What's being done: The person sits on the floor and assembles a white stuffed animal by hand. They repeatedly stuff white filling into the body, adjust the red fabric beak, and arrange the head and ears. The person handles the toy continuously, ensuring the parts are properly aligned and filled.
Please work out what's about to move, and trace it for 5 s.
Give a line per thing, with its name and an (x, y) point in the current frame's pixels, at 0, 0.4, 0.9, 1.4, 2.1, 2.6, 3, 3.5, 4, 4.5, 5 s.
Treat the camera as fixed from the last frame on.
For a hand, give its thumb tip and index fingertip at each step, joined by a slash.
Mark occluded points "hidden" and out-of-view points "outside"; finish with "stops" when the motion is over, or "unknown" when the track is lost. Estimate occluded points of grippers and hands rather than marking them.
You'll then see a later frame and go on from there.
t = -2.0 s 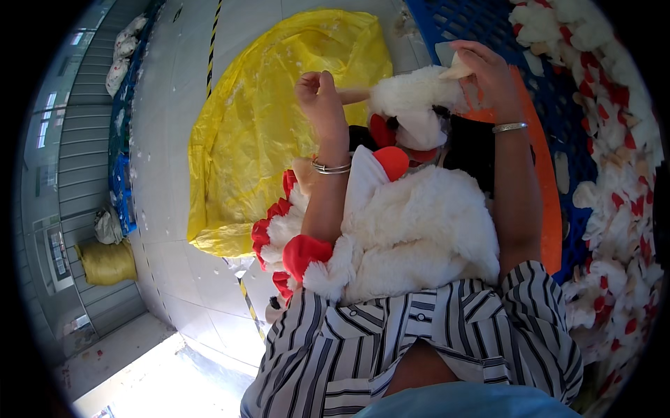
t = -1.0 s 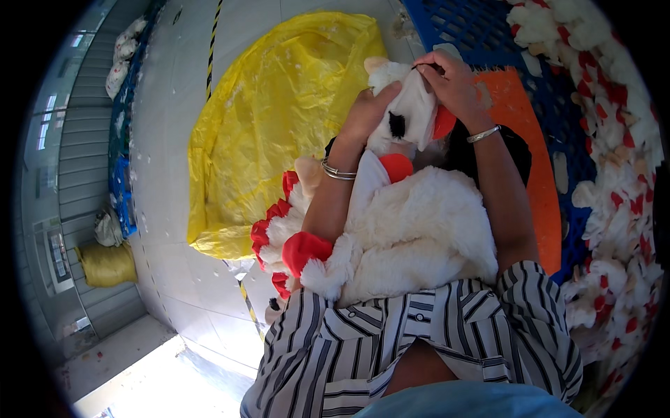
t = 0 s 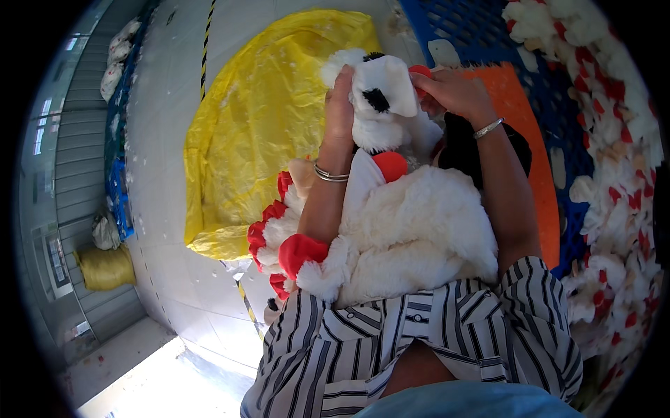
white plush toy skin with red feet: (383, 104) (405, 93) (422, 72) (385, 85) (384, 103) hidden hidden hidden hidden hidden hidden
white plush toy skin with red feet: (403, 209) (403, 209) (403, 209) (403, 209) (403, 209) (403, 209) (379, 196) (388, 49) (369, 86) (388, 98) (383, 129)
left hand: (352, 69)/(371, 69) (402, 77)/(403, 78) (418, 101)/(417, 96) (321, 71)/(331, 59) (359, 71)/(380, 72) (326, 64)/(350, 63) (298, 71)/(309, 69) (333, 66)/(353, 57) (336, 75)/(353, 59) (349, 68)/(368, 60) (359, 84)/(379, 80)
right hand: (412, 71)/(425, 94) (442, 46)/(430, 36) (435, 43)/(434, 49) (431, 67)/(427, 57) (371, 124)/(368, 99) unknown

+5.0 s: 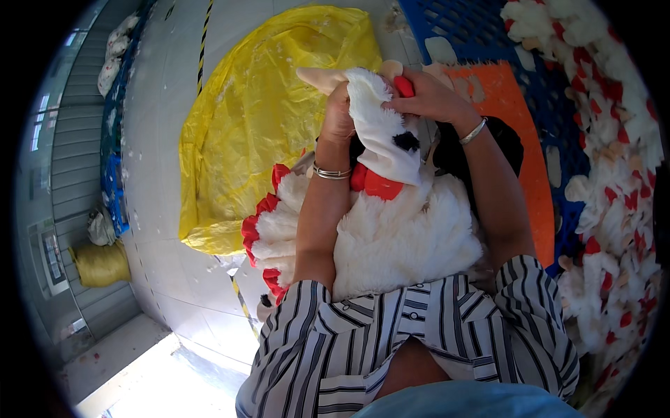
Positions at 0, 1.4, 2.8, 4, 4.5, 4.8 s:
white plush toy skin with red feet: (379, 125) (410, 112) (388, 104) (421, 86) (408, 69) (424, 62)
left hand: (356, 80)/(376, 77) (409, 95)/(392, 73) (373, 69)/(387, 76) (409, 93)/(398, 94) (385, 62)/(382, 52) (431, 99)/(395, 60)
right hand: (384, 102)/(390, 90) (441, 51)/(427, 46) (382, 89)/(393, 93) (475, 34)/(461, 35) (430, 45)/(426, 47) (444, 36)/(438, 37)

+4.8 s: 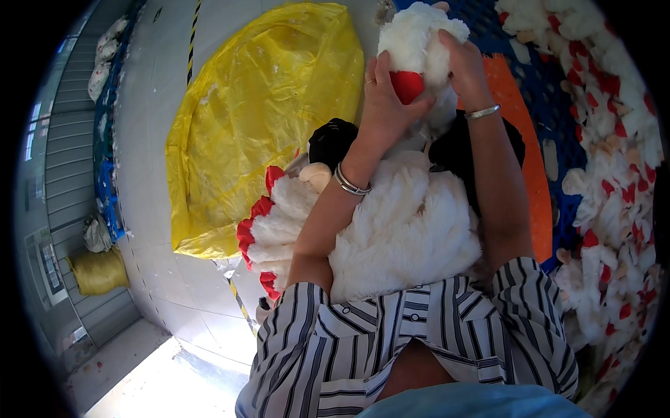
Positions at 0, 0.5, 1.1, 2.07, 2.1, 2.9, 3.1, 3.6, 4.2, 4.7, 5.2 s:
white plush toy skin with red feet: (419, 57) (377, 88) (353, 79) (395, 111) (396, 111) (391, 111) (392, 111) (388, 113) (391, 110) (395, 113) (382, 56)
left hand: (426, 95)/(389, 56) (286, 67)/(285, 62) (238, 89)/(233, 83) (395, 83)/(394, 83) (388, 76)/(388, 77) (330, 57)/(342, 51) (351, 67)/(359, 65) (356, 61)/(363, 59) (374, 72)/(376, 68) (371, 75)/(373, 78) (212, 51)/(233, 32)
right hand: (439, 31)/(432, 32) (407, 98)/(409, 78) (453, 52)/(456, 45) (413, 70)/(401, 64) (411, 68)/(400, 63) (385, 75)/(383, 77) (392, 62)/(389, 62) (375, 74)/(382, 63) (388, 66)/(385, 59) (393, 77)/(394, 74) (472, 68)/(470, 48)

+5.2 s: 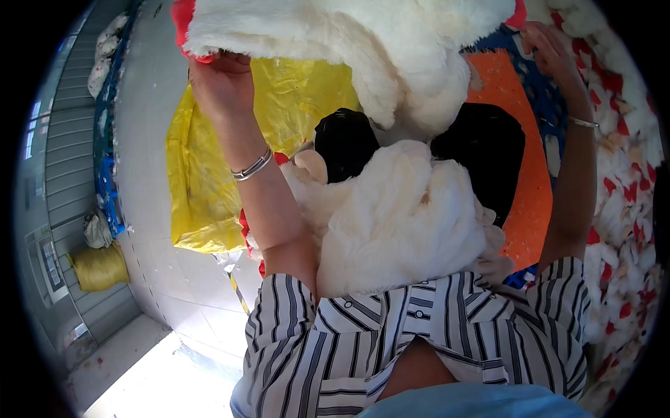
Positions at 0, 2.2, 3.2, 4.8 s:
stack of white plush toy skins: (382, 222) (415, 154) (396, 191) (388, 208)
left hand: (213, 37)/(235, 18) (443, 205)/(442, 163) (395, 157)/(391, 126) (309, 48)/(289, 41)
right hand: (478, 57)/(476, 37) (473, 146)/(459, 139) (369, 121)/(363, 110) (372, 24)/(370, 12)

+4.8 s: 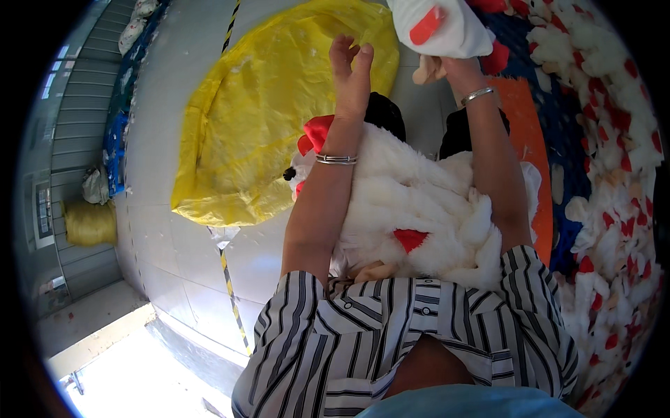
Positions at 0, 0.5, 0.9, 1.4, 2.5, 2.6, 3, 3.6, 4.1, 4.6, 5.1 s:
white plush toy skin with red feet: (445, 29) (431, 59) (401, 80) (419, 104) (435, 99) (434, 95) (397, 88) (421, 62) (456, 84) (415, 105) (424, 119)
left hand: (371, 49)/(351, 39) (415, 77)/(409, 63) (375, 61)/(385, 58) (385, 69)/(383, 56) (416, 81)/(409, 63) (418, 85)/(413, 75) (387, 59)/(388, 58) outside (400, 72)/(407, 66) (409, 64)/(409, 67) (422, 76)/(420, 80)
right hand: (432, 42)/(430, 31) (431, 72)/(428, 57) (440, 96)/(420, 86) (458, 69)/(456, 62) (491, 36)/(476, 31) (488, 27)/(473, 26) (416, 107)/(418, 116) (440, 84)/(437, 71) (502, 59)/(485, 53) (432, 80)/(430, 69) (429, 90)/(427, 61)

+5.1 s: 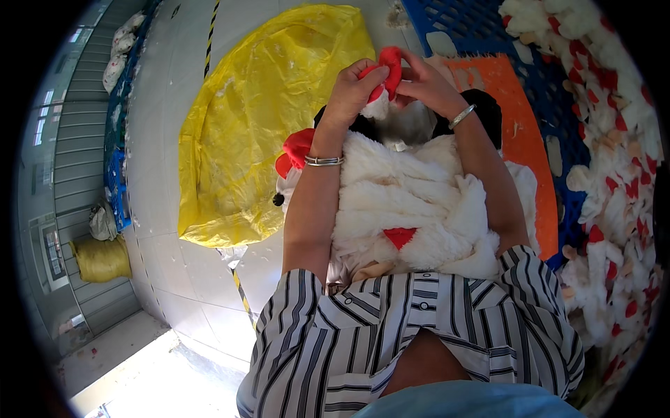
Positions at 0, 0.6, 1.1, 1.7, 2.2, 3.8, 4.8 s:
white plush toy skin with red feet: (396, 110) (402, 92) (396, 109) (396, 112) (396, 110) hidden hidden
white plush toy skin with red feet: (382, 164) (382, 164) (382, 164) (382, 164) (382, 164) (382, 164) (386, 55)
left hand: (385, 70)/(386, 74) (359, 67)/(359, 70) (376, 79)/(379, 61) (384, 78)/(381, 64) (383, 77)/(386, 73) (329, 47)/(334, 33) (333, 56)/(337, 41)
right hand: (395, 82)/(390, 54) (454, 47)/(461, 45) (396, 72)/(397, 71) (390, 75)/(391, 69) (400, 74)/(392, 68) unknown

